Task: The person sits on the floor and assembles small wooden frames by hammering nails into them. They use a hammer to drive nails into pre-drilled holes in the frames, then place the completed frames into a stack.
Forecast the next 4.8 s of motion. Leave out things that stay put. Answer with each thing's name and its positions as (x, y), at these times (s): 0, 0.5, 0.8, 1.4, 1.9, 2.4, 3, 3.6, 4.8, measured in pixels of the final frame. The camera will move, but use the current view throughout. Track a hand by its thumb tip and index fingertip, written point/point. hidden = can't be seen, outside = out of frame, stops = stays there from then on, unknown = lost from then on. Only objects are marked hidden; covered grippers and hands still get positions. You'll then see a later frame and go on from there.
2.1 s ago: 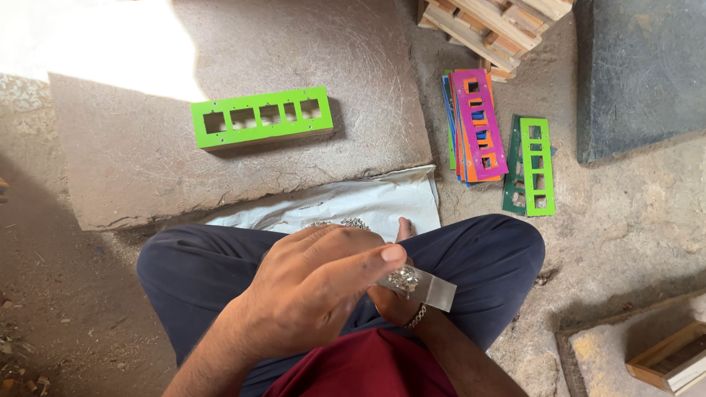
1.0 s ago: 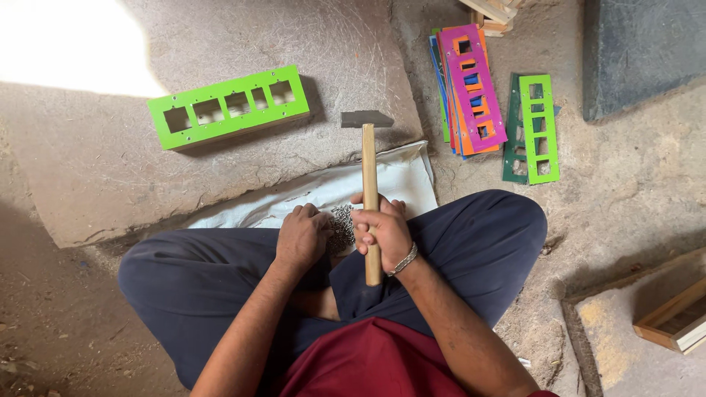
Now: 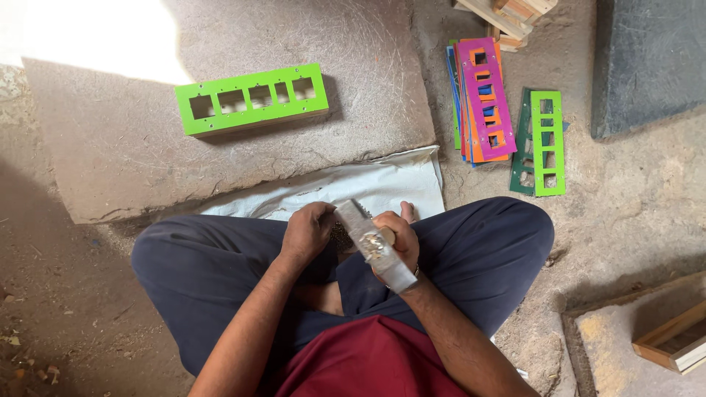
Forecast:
hammer with wooden handle: (376, 243) (393, 242) (405, 222) (382, 180) (389, 185) (338, 169) (308, 143) (237, 54) (214, 59)
wooden frame with lime green faceplate: (253, 100) (253, 100) (253, 100) (253, 100) (263, 102) (268, 100) (276, 101) (266, 100) (267, 97)
small metal nail: hidden hidden (309, 216) (175, 112) hidden hidden hidden hidden hidden
left hand: (334, 216)/(333, 210) (335, 214)/(334, 209) (325, 200)/(325, 196) (188, 89)/(193, 85) (209, 88)/(212, 90) (224, 89)/(223, 94) (231, 91)/(229, 93) (180, 82)/(166, 71) (179, 81)/(152, 72)
right hand: (365, 241)/(376, 225) (366, 232)/(371, 221) (368, 225)/(378, 222) (370, 196)/(363, 189) (391, 205)/(383, 193) (345, 223)/(358, 183) (321, 200)/(330, 160) (265, 142)/(285, 101) (245, 131)/(257, 97)

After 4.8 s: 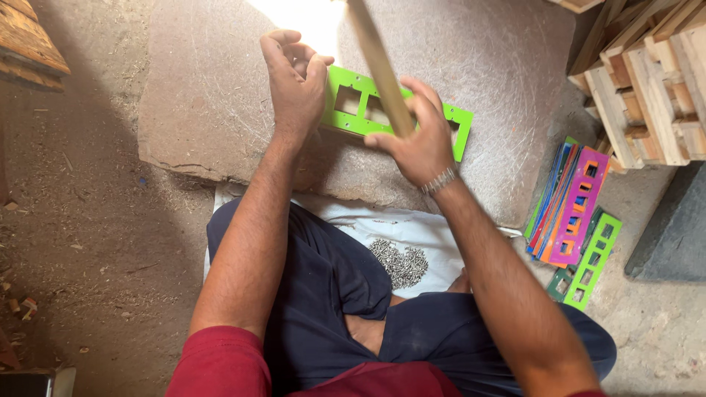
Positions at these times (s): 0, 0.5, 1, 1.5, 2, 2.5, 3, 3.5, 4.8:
hammer with wooden handle: (375, 55) (456, 243) (465, 232) (463, 232) (461, 232) (461, 228) (459, 233) (465, 239) (401, 118)
left hand: (318, 52)/(298, 30) (289, 59)/(284, 48) (331, 139)/(319, 45) (318, 133)/(323, 67) (267, 90)/(262, 66) (324, 71)/(309, 64) (336, 71)/(339, 67) (344, 73)/(341, 76) (352, 76)/(324, 25)
right hand: (364, 142)/(395, 114) (423, 273)/(426, 272) (434, 243)/(440, 247) (430, 243)/(437, 246) (430, 241)/(435, 245) (431, 239)/(435, 241) (429, 244)/(432, 246) (464, 254)/(448, 238) (400, 183)/(417, 144)

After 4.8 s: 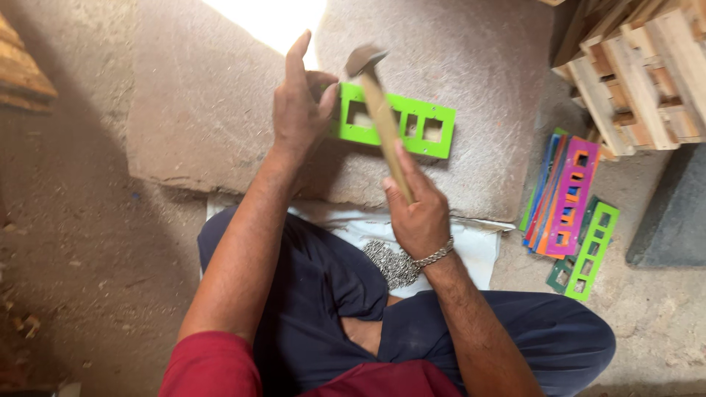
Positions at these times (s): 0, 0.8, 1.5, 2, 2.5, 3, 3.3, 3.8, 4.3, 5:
hammer with wooden handle: (383, 119) (614, 220) (367, 126) (456, 201) (451, 217) (446, 214) (447, 194) (438, 203) (440, 216) (441, 225)
wooden frame with lime green faceplate: (384, 119) (377, 117) (378, 118) (385, 123) (353, 129) (400, 146) (401, 149) (401, 149) (401, 149) (400, 138)
left hand: (335, 82)/(303, 34) (317, 86)/(300, 47) (317, 86)/(305, 66) (343, 130)/(348, 56) (351, 181)/(362, 128) (380, 154)/(391, 106) (375, 259)/(380, 245) (378, 252)/(378, 247) (373, 179)/(385, 171) (398, 107)/(401, 105)
right hand: (387, 183)/(400, 144) (621, 227)/outside (377, 181)/(390, 140) (436, 254)/(464, 218) (433, 244)/(455, 216) (430, 242)/(452, 215) (424, 228)/(457, 205) (420, 236)/(443, 207) (435, 238)/(440, 208) (442, 252)/(441, 223)

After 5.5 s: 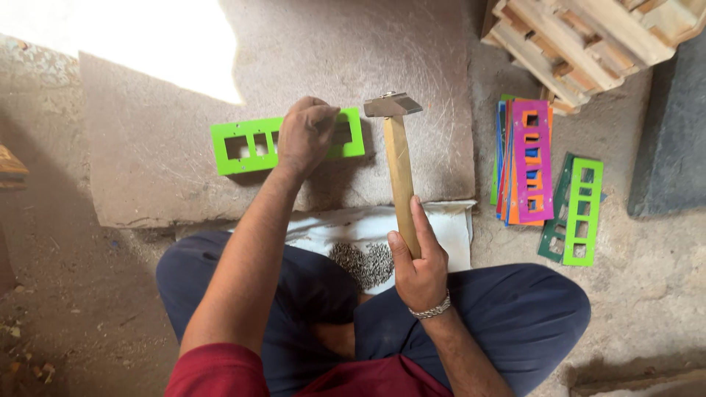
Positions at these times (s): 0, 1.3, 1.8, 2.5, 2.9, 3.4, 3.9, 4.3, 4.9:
hammer with wooden handle: (400, 171) (403, 175) (407, 178) (398, 183) (393, 182) (380, 164) (371, 151) (369, 153) (616, 152)
left hand: (334, 116)/(336, 113) (344, 118)/(341, 110) (326, 104)/(325, 107) (329, 112)/(332, 109) (334, 113)/(335, 113) (332, 111)/(332, 96) (333, 115)/(311, 82) (332, 114)/(310, 80) (317, 112)/(303, 76)
right hand: (393, 234)/(415, 198) (398, 232)/(417, 199) (397, 233)/(417, 200) (390, 236)/(409, 204) (388, 237)/(408, 202) (383, 223)/(397, 187) (378, 211)/(388, 173) (380, 212)/(390, 175) (472, 191)/(535, 166)

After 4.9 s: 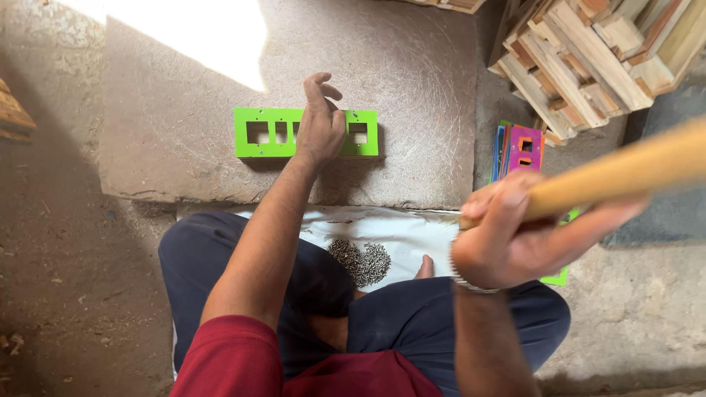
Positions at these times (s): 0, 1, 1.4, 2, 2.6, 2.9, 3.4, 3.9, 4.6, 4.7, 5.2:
hammer with wooden handle: (618, 174) (418, 204) (410, 207) (413, 207) (418, 209) (420, 211) (381, 188) (321, 160) (307, 145) (310, 138) (466, 101)
left hand: (332, 112)/(325, 75) (345, 107)/(337, 78) (359, 273)/(364, 255) (369, 264)/(365, 260) (245, 103)/(243, 102) (266, 108)/(267, 108) (276, 112)/(274, 113) (273, 114)/(273, 103) (269, 112)/(237, 80) (268, 113)/(235, 79) (253, 119)/(234, 88)
right hand: (487, 196)/(546, 180) (402, 242)/(423, 213) (403, 233)/(412, 209) (404, 234)/(413, 211) (411, 236)/(417, 211) (411, 237)/(421, 211) (374, 248)/(395, 209) (335, 216)/(345, 178) (325, 203)/(329, 165) (327, 203)/(333, 165) (381, 171)/(399, 145)

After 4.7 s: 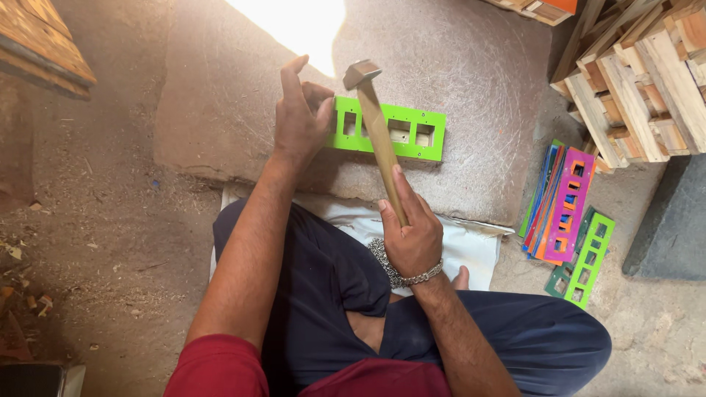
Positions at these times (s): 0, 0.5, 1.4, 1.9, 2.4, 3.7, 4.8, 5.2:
hammer with wooden handle: (378, 135) (597, 134) (421, 167) (456, 210) (423, 198) (437, 201) (451, 200) (581, 152)
wooden frame with lime green faceplate: (374, 129) (373, 127) (372, 127) (382, 129) outside outside hidden hidden
bare wooden frame: hidden hidden hidden outside outside (529, 147) (376, 116) (377, 120)
left hand: (329, 99)/(304, 59) (310, 103)/(299, 67) (310, 102)/(301, 73) (359, 148)/(374, 95) outside (477, 209)/(469, 194) (360, 124)/(371, 95) (355, 126)/(378, 86)
right hand: (383, 204)/(398, 167) (473, 188)/(501, 165) (410, 221)/(433, 191) (443, 237)/(456, 215) (407, 231)/(419, 211) (424, 223)/(433, 204) (433, 227)/(451, 203) (506, 235)/(550, 221)

